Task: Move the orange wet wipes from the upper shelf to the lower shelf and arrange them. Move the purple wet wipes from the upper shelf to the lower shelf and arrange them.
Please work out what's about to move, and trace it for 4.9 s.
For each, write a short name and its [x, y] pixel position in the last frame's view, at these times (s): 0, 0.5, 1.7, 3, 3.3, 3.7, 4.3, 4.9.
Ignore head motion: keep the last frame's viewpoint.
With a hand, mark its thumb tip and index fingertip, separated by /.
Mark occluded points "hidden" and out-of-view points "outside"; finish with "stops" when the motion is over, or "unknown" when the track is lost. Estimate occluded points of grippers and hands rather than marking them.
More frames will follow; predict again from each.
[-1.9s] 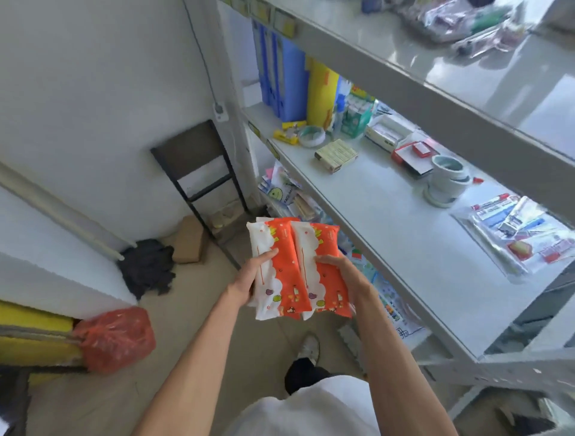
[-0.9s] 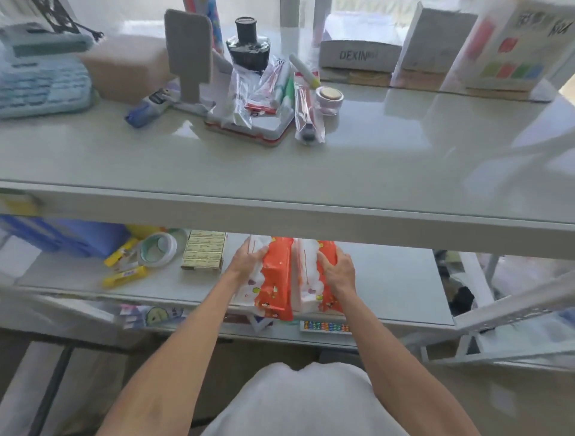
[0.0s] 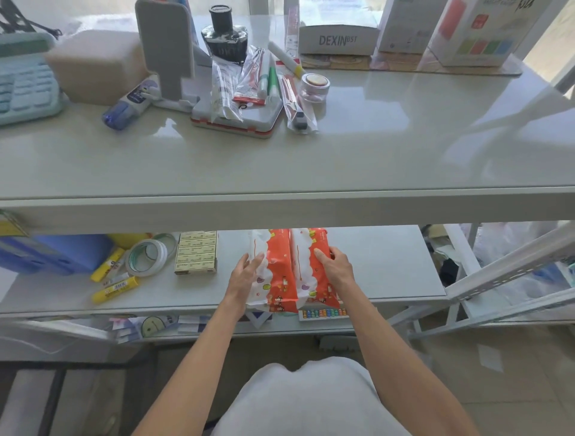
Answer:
orange and white wet wipes pack: [272, 269] [249, 264] [246, 261] hidden hidden hidden hidden hidden
orange and white wet wipes pack: [314, 267] [290, 262] [283, 258] hidden hidden hidden hidden hidden
left hand: [263, 254]/[259, 254] [249, 249]/[245, 249] [259, 242]/[254, 219] outside outside outside outside outside
right hand: [315, 247]/[319, 249] [289, 253]/[295, 247] [270, 246]/[283, 228] outside outside outside outside outside

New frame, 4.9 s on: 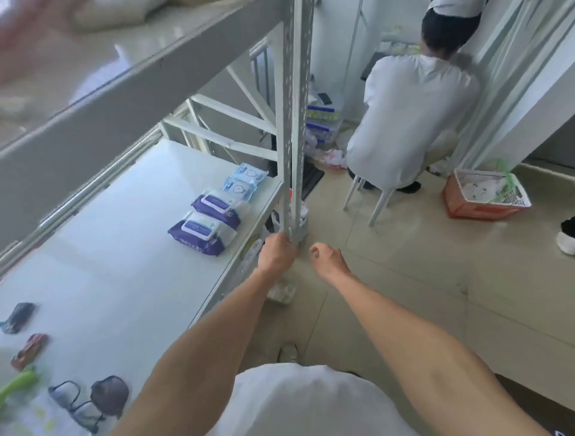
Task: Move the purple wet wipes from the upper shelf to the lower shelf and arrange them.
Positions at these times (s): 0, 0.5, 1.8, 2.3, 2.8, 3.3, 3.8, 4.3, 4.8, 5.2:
purple and white wet wipes pack: [202, 233] [203, 233] [246, 362] outside outside outside hidden hidden hidden hidden
purple and white wet wipes pack: [221, 208] [220, 208] [235, 316] outside outside outside hidden hidden hidden hidden
left hand: [286, 248]/[288, 251] [201, 219]/[171, 241] [237, 356]/[236, 359] outside outside outside unknown
right hand: [315, 258]/[311, 257] [233, 198]/[237, 197] [245, 323]/[236, 324] outside outside outside unknown

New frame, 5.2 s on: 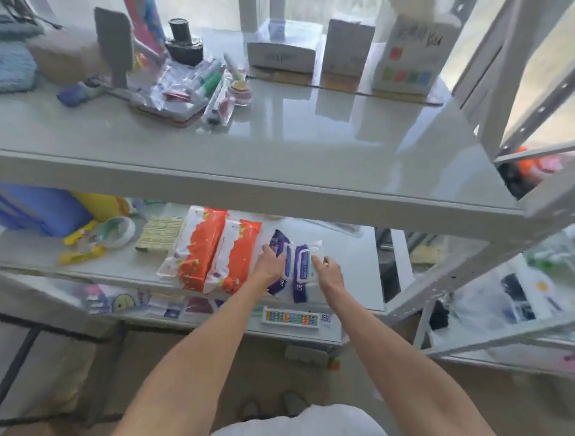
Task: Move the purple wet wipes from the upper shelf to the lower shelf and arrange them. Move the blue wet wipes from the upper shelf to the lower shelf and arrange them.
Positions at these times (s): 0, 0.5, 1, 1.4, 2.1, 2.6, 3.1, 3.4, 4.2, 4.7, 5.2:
purple and white wet wipes pack: [280, 261] [266, 260] [268, 266] stops
left hand: [282, 253]/[271, 251] [280, 277]/[282, 247] [356, 330]/[358, 334] outside outside outside outside outside outside outside outside
right hand: [311, 255]/[315, 263] [303, 259]/[315, 260] [386, 346]/[381, 347] outside outside outside outside outside outside outside outside

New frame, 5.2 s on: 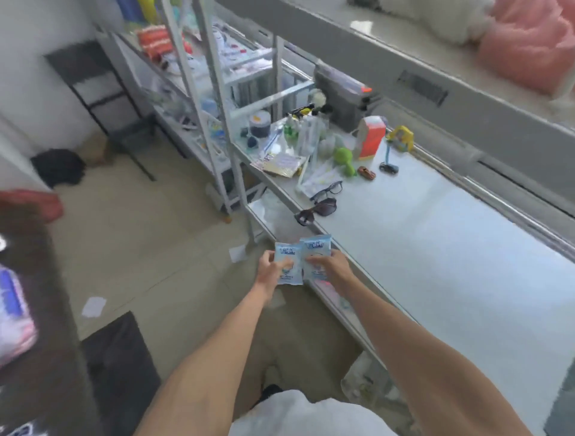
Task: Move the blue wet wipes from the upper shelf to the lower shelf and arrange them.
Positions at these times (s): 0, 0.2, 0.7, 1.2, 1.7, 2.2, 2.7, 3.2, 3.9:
small light blue wet wipes pack: [288, 263] [226, 253] [143, 216] [116, 169] [84, 113] [121, 81] [183, 64] [188, 69] [179, 59]
small light blue wet wipes pack: [315, 256] [251, 242] [165, 204] [136, 162] [107, 112] [136, 82] [194, 74] [202, 85] [191, 69]
left hand: [290, 264]/[283, 259] [229, 252]/[222, 252] [150, 216]/[143, 216] [124, 171]/[117, 173] [91, 117]/[88, 117] [124, 87]/[129, 87] [183, 66]/[190, 66] [185, 78]/[193, 65] [170, 54]/[178, 56]
right hand: [310, 267]/[307, 260] [244, 251]/[243, 247] [159, 209]/[162, 212] [134, 169]/[133, 167] [100, 115]/[104, 119] [128, 80]/[134, 86] [190, 68]/[196, 77] [198, 80]/[210, 86] [188, 64]/[198, 69]

